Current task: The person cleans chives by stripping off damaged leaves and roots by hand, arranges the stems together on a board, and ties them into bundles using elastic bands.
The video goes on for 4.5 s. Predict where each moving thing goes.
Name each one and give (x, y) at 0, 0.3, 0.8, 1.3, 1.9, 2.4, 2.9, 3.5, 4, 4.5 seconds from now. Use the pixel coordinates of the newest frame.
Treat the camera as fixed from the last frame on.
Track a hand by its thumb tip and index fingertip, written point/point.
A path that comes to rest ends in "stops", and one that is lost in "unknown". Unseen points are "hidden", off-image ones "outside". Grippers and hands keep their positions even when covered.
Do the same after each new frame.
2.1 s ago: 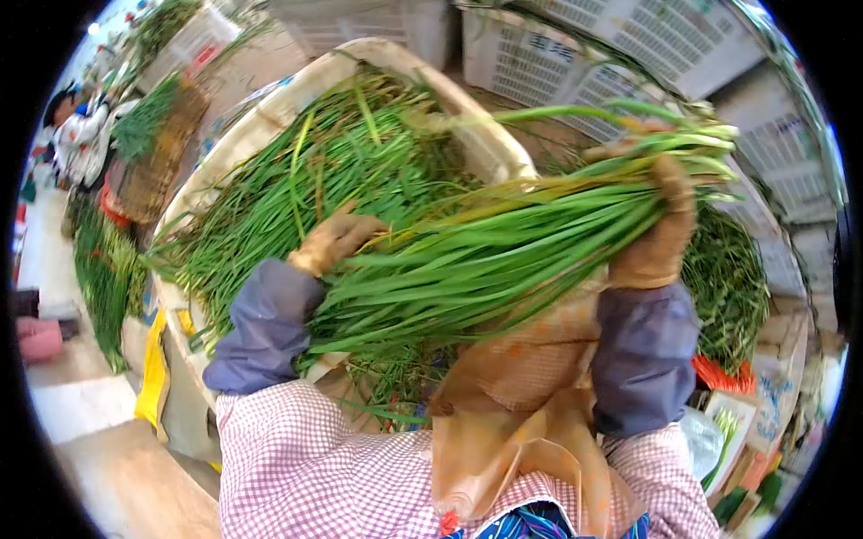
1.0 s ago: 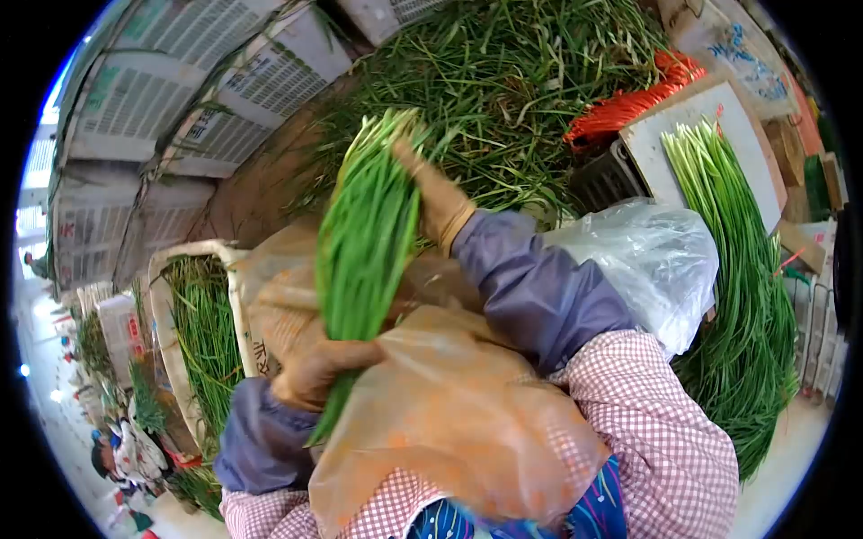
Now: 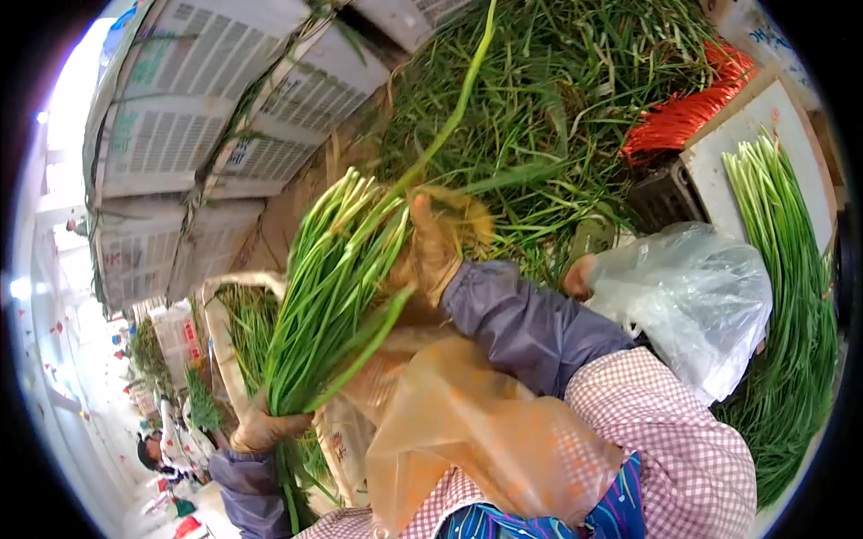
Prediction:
large bunch of chives: (324, 303) (342, 346) (347, 351) (350, 357) (350, 353) (354, 351) (354, 347) (356, 347) (361, 342) (369, 335)
small bunch of selected chives: hidden hidden hidden hidden hidden (430, 288) (393, 304) (408, 356) (431, 316) (509, 232)
withered yellow chive leaf: hidden (389, 321) (440, 219) (417, 203) hidden hidden hidden hidden hidden hidden
left hand: (308, 424)/(299, 383) (345, 448)/(338, 425) (375, 452)/(376, 427) (387, 459)/(390, 435) (392, 455)/(399, 430) (390, 451)/(397, 426) (388, 450)/(398, 423) (384, 449)/(395, 421) (390, 446)/(396, 415) (391, 446)/(397, 413)
right hand: (425, 198)/(363, 201) (335, 201)/(310, 220) (501, 99)/(480, 56) (432, 143)/(419, 126) (448, 227)/(441, 228) (466, 215)/(465, 213) (408, 231)/(401, 234) (415, 307)/(419, 314) (456, 232)/(445, 245) (524, 122)/(511, 138)

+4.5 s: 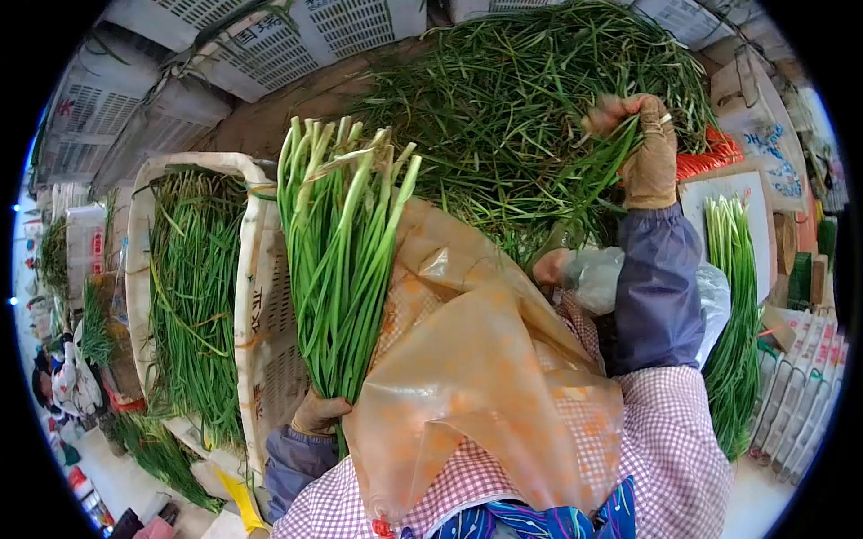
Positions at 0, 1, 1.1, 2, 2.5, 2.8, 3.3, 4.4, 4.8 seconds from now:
small bunch of selected chives: (587, 175) (485, 202) (518, 218) (498, 251) (481, 258) (527, 169) (481, 242) (557, 138) (469, 232)
left hand: (348, 409)/(355, 368) (342, 407)/(352, 366) (340, 403)/(350, 365) (366, 401)/(366, 369) (364, 403)/(369, 367) (342, 393)/(357, 368) (329, 378)/(350, 361) (341, 380)/(354, 357) (340, 384)/(360, 361)
right hand: (644, 99)/(626, 105) (523, 117)/(501, 127) (560, 95)/(552, 103) (512, 117)/(511, 122) (443, 169)/(430, 182) (605, 74)/(596, 79) (411, 186)/(411, 186) (624, 83)/(624, 88) (416, 165)/(420, 168)

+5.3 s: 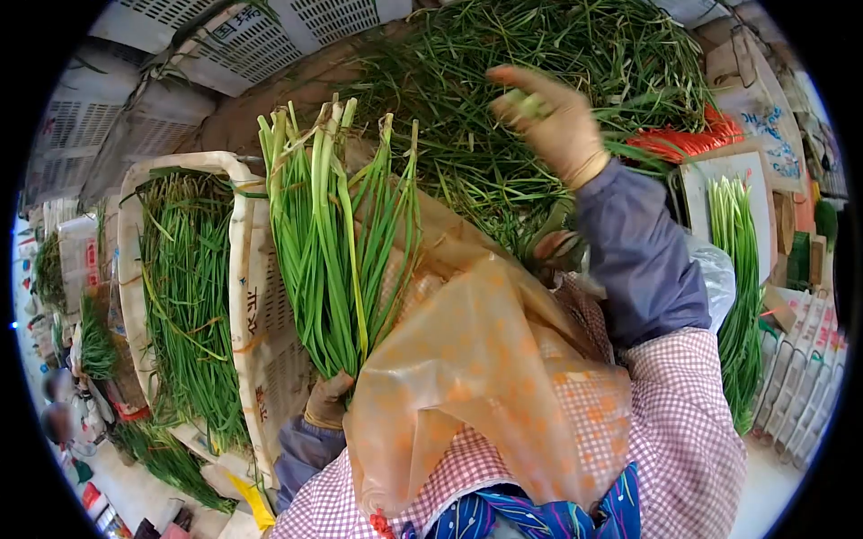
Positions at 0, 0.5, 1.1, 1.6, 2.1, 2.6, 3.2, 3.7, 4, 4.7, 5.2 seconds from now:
small bunch of selected chives: (607, 141) (559, 151) (492, 217) (447, 198) (570, 172) (493, 227) (506, 238) (483, 216) (485, 217) (510, 198) (528, 97)
right hand: (493, 112)/(492, 79) (517, 72)/(522, 75) (454, 149)/(453, 148) (426, 189)/(404, 158) (566, 84)/(574, 84) (445, 146)/(443, 154) (466, 149)/(458, 156) (400, 139)/(396, 137) (406, 158)/(405, 157) (424, 136)/(417, 110) (442, 110)/(426, 100)

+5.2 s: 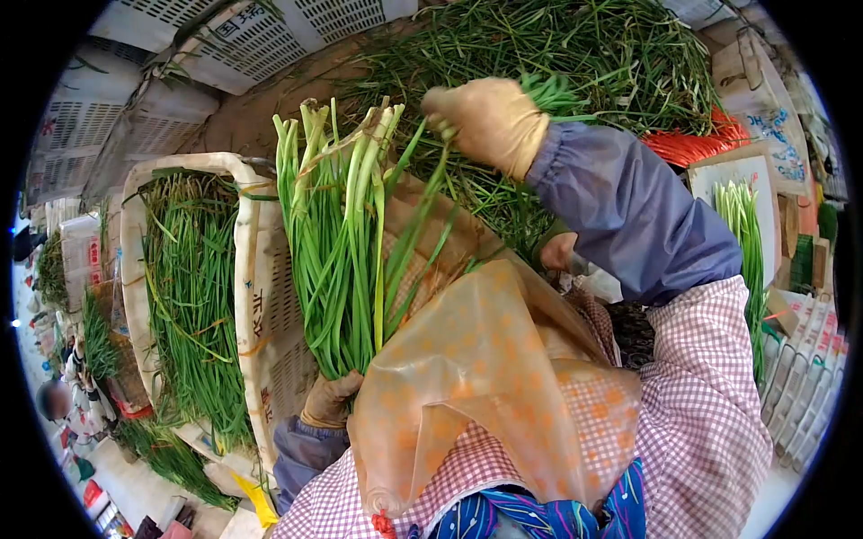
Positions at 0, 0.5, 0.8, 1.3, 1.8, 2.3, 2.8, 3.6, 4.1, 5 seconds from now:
large bunch of chives: (340, 249) (336, 250) (330, 250) (337, 248) (339, 252) (307, 224) (411, 138) (398, 161) (379, 152) (362, 229)
small bunch of selected chives: (539, 101) (556, 187) (504, 224) (499, 232) (555, 191) (588, 185) (538, 218) (541, 252) (628, 203) (621, 154)
left hand: (360, 382)/(367, 349) (360, 384)/(367, 351) (356, 386)/(363, 356) (362, 381)/(367, 355) (366, 379)/(371, 351) (315, 370)/(341, 329) (476, 208)/(468, 198) (452, 203)/(454, 198) (435, 190)/(436, 172) (371, 381)/(373, 340)
right hand: (453, 113)/(435, 102) (508, 95)/(501, 92) (437, 157)/(436, 161) (441, 151)/(434, 156) (533, 89)/(531, 93) (584, 79)/(579, 91) (513, 147)/(515, 154) (519, 293)/(519, 286) (750, 155)/(743, 154) (710, 66)/(688, 74)

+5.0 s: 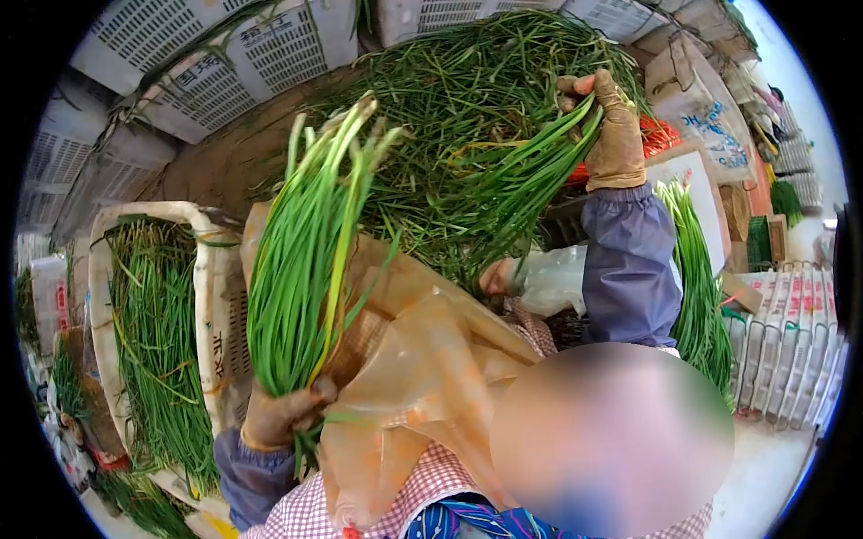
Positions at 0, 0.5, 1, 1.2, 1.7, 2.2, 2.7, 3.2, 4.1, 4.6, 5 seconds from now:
large bunch of chives: (303, 269) (371, 340) (391, 309) stops
small bunch of selected chives: (526, 175) (561, 206) (535, 216) (552, 216) (540, 217) (541, 224) (530, 207) (549, 184) (480, 160) (453, 171) (456, 168)
left hand: (317, 400)/(317, 365) (319, 451)/(328, 423) (305, 229)/(313, 177) (534, 183)/(564, 157) (477, 160)/(484, 152) (526, 195)/(535, 177) (492, 156)/(500, 149) (401, 110)/(404, 45) (518, 173)/(516, 162) (481, 156)/(488, 144) (481, 154)/(479, 149)
right hand: (606, 75)/(584, 88) (693, 123)/(662, 129) (720, 128)/(677, 162) (708, 125)/(670, 168) (687, 136)/(646, 159) (675, 132)/(636, 158) (655, 132)/(604, 144) (635, 101)/(611, 108) (517, 132)/(535, 106) (673, 80)/(655, 63) (498, 117)/(497, 124)

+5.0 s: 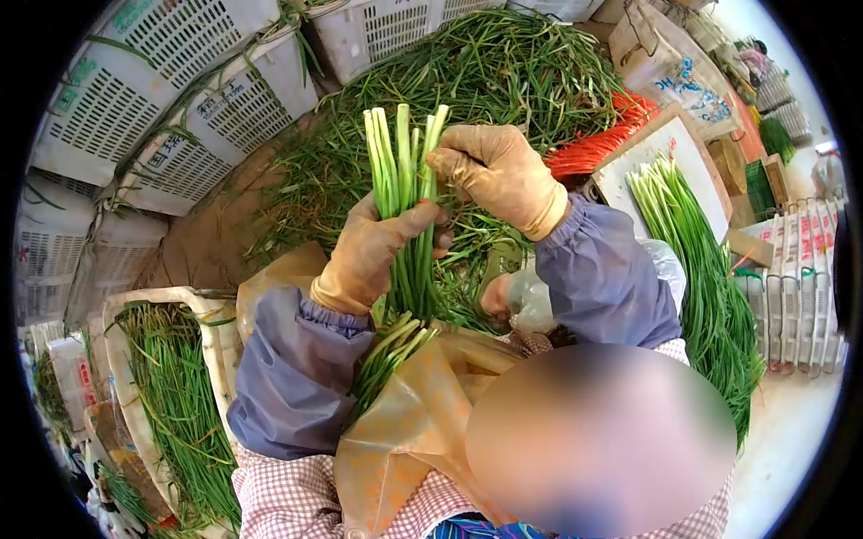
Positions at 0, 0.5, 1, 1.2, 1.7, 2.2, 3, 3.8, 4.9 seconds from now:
small bunch of selected chives: (409, 222) (398, 238) (404, 231) (402, 231) (424, 248) (433, 235) (762, 245) (713, 239) hidden
left hand: (430, 204)/(430, 195) (425, 215)/(420, 198) (425, 203)/(430, 189) (423, 207)/(428, 192) (442, 210)/(439, 190) (376, 169)/(394, 160) (375, 157)/(373, 139) (503, 209)/(492, 187) (438, 194)/(429, 169)
right hand: (438, 161)/(442, 165) (412, 208)/(411, 191) (477, 98)/(471, 90) (429, 189)/(430, 179) (535, 90)/(559, 38) (396, 266)/(442, 153) (749, 238)/(761, 209) (681, 214)/(680, 205) (611, 185)/(599, 148)

